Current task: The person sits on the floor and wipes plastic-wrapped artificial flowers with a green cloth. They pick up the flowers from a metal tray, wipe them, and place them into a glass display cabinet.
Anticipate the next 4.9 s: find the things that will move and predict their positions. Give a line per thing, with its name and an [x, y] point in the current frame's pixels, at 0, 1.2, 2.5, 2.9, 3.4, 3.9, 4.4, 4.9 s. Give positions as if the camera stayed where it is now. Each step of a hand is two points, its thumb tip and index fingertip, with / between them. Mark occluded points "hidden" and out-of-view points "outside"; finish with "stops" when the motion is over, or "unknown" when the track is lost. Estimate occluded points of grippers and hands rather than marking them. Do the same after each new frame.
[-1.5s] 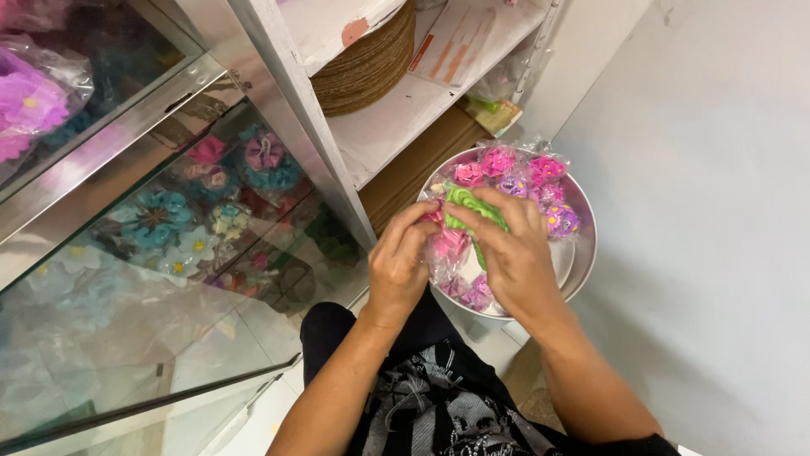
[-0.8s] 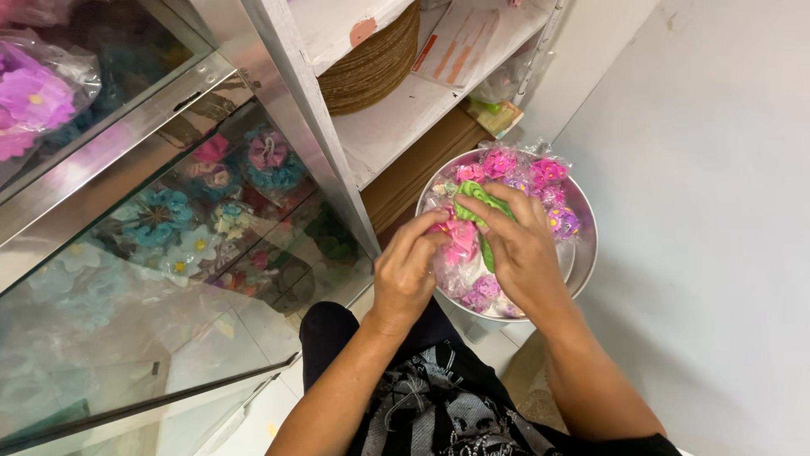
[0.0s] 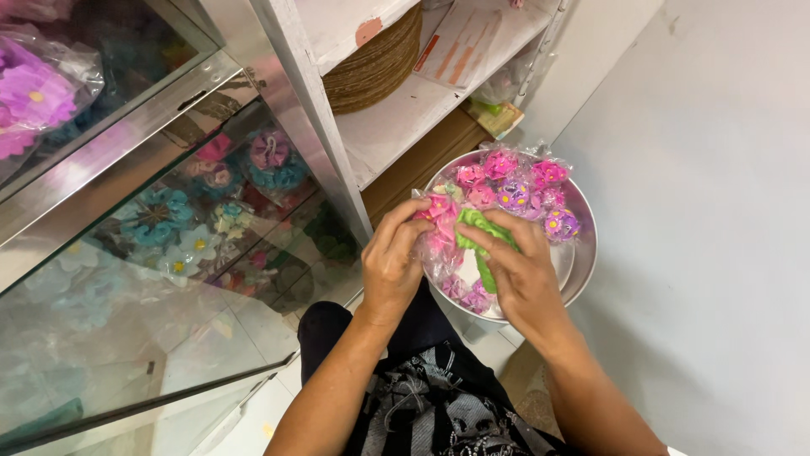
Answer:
green cloth: [481, 237] [488, 211] [461, 226] [478, 199] [474, 218] [456, 235] [492, 228] [480, 231]
wrapped bright pink flower: [439, 220] [439, 201] [420, 190] [442, 207] [436, 204] [425, 200] [434, 207] [429, 207]
left hand: [426, 229]/[432, 235] [441, 223]/[434, 223] [426, 222]/[411, 223] [447, 238]/[433, 233] [432, 241]/[429, 231] [425, 232]/[418, 230] [424, 225]/[403, 207] [441, 244]/[428, 198]
right hand: [491, 258]/[464, 234] [491, 231]/[472, 201] [466, 247]/[439, 226] [480, 218]/[470, 193] [479, 229]/[469, 206] [459, 247]/[446, 225] [493, 229]/[488, 204] [478, 248]/[465, 220]

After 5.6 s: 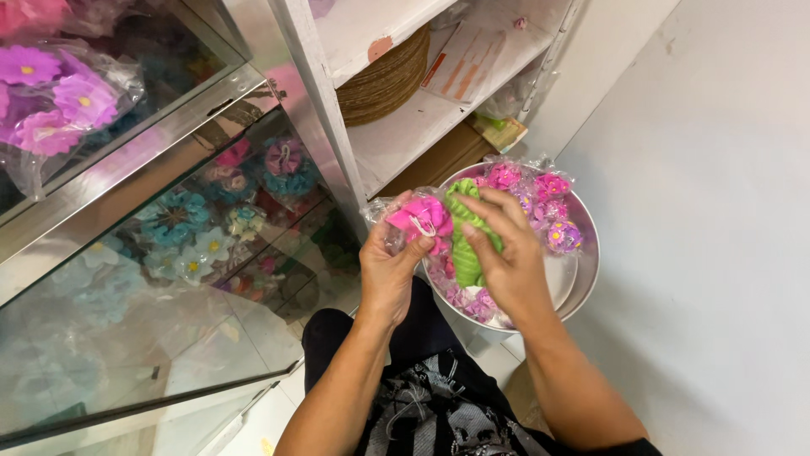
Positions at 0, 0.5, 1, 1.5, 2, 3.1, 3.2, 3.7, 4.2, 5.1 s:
green cloth: [467, 228] [465, 225] [471, 219] [475, 216] [456, 224] [100, 136] [1, 110] outside [28, 99] [601, 204]
wrapped bright pink flower: [419, 218] [421, 226] [432, 235] [457, 247] [449, 258] outside outside outside outside outside
left hand: [436, 242]/[410, 205] [451, 255]/[427, 218] [451, 266]/[422, 213] [456, 270]/[455, 236] [446, 274]/[442, 250] [57, 216]/outside outside outside [60, 196]/outside [481, 253]/[488, 219]
right hand: [470, 233]/[460, 205] [474, 245]/[452, 219] [476, 238]/[456, 213] [480, 234]/[460, 208] [469, 237]/[432, 226] [122, 137]/outside [60, 120]/outside [72, 75]/outside [99, 109]/outside [605, 199]/[610, 176]

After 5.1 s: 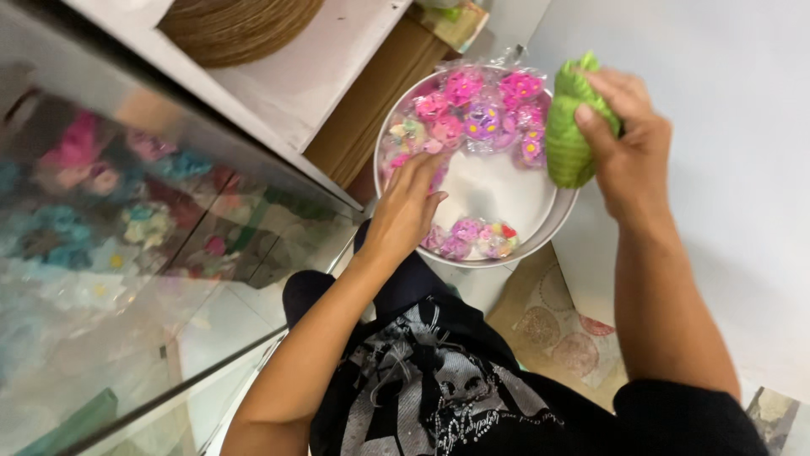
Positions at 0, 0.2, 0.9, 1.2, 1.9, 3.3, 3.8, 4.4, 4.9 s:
green cloth: [575, 124] [574, 155] [544, 202] [540, 182] [418, 136] [316, 207] [252, 251] [287, 208] [217, 189]
wrapped purple flower ball with yellow centers: [482, 123] [482, 123] [477, 127] [474, 129] [395, 167] [236, 205] [112, 254] [143, 294] [181, 253]
left hand: [441, 201]/[442, 160] [473, 172]/[479, 134] [492, 147]/[481, 130] [494, 155]/[463, 127] [431, 180]/[390, 131] [306, 225]/[240, 174] [167, 287]/[117, 198] [252, 294]/[136, 218] [262, 265]/[185, 193]
right hand: [579, 116]/[585, 82] [585, 143]/[594, 121] [568, 186]/[561, 172] [551, 181]/[560, 148] [422, 174]/[395, 145] [326, 228]/[282, 212] [267, 275]/[213, 281] [301, 222]/[245, 166] [257, 207]/[152, 203]

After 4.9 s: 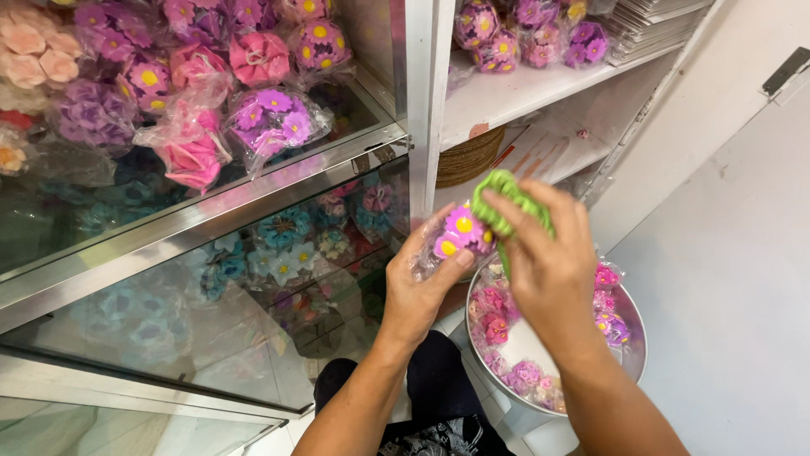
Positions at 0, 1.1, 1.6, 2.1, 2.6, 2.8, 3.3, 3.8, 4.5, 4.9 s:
green cloth: [508, 209] [511, 209] [500, 230] [512, 201] [502, 209] [508, 197] [463, 221] [421, 182] [163, 114] [247, 115]
wrapped purple flower ball with yellow centers: [461, 233] [464, 222] [454, 203] [466, 218] [448, 214] [460, 220] [433, 208] [380, 222] [56, 157] [133, 174]
left hand: [479, 262]/[454, 216] [485, 268]/[450, 199] [484, 250]/[446, 190] [479, 251]/[457, 207] [472, 242]/[421, 186] [471, 243]/[441, 199] [440, 230]/[430, 200] [366, 246]/[366, 200] [63, 211]/outside [120, 226]/[87, 147]
right hand: [507, 228]/[489, 201] [507, 226]/[497, 188] [498, 253]/[479, 226] [509, 220]/[496, 183] [499, 232]/[482, 202] [503, 215]/[491, 177] [501, 256]/[443, 222] [432, 206]/[393, 176] [203, 148]/[133, 125] [275, 157]/[216, 125]

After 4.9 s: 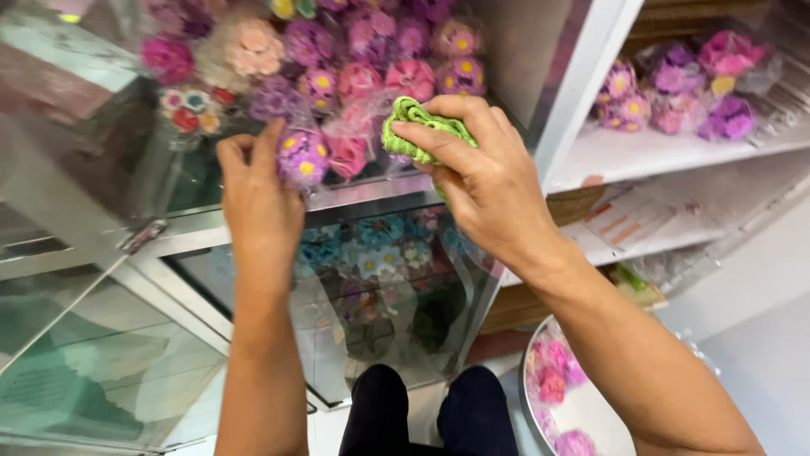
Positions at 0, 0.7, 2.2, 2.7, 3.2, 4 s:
green cloth: [423, 130] [709, 271] [641, 444] [643, 407] [653, 341] [653, 325]
wrapped pale pink and lilac flower ball: hidden [640, 332] [599, 378] [611, 360] [616, 334] [612, 318]
right hand: [429, 168]/[402, 134] [693, 275]/[709, 242] [648, 435]/[658, 426] [638, 404]/[649, 389] [638, 362]/[645, 336] [639, 345]/[645, 319]

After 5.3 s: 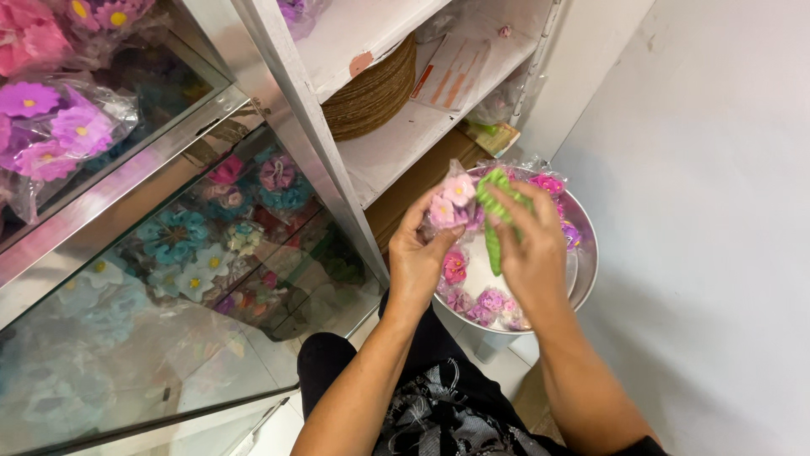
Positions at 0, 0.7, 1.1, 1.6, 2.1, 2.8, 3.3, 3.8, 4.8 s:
green cloth: [497, 206] [461, 221] [476, 188] [480, 186] [468, 214] [476, 207] [481, 191] [469, 222] [471, 226]
wrapped pale pink and lilac flower ball: [452, 203] [463, 191] [450, 213] [446, 210] [435, 199] [429, 192] [443, 204] [426, 194] [439, 198]
left hand: [465, 235]/[441, 192] [449, 236]/[452, 198] [451, 236]/[447, 202] [463, 239]/[440, 204] [447, 233]/[422, 199] [436, 234]/[410, 202] [450, 227]/[430, 199] [416, 214]/[406, 198] [438, 221]/[420, 188]
right hand: [496, 223]/[486, 195] [472, 242]/[448, 227] [487, 213]/[461, 195] [483, 211]/[464, 188] [475, 234]/[453, 219] [482, 233]/[458, 219] [489, 216]/[468, 197] [471, 244]/[450, 227] [471, 248]/[459, 221]

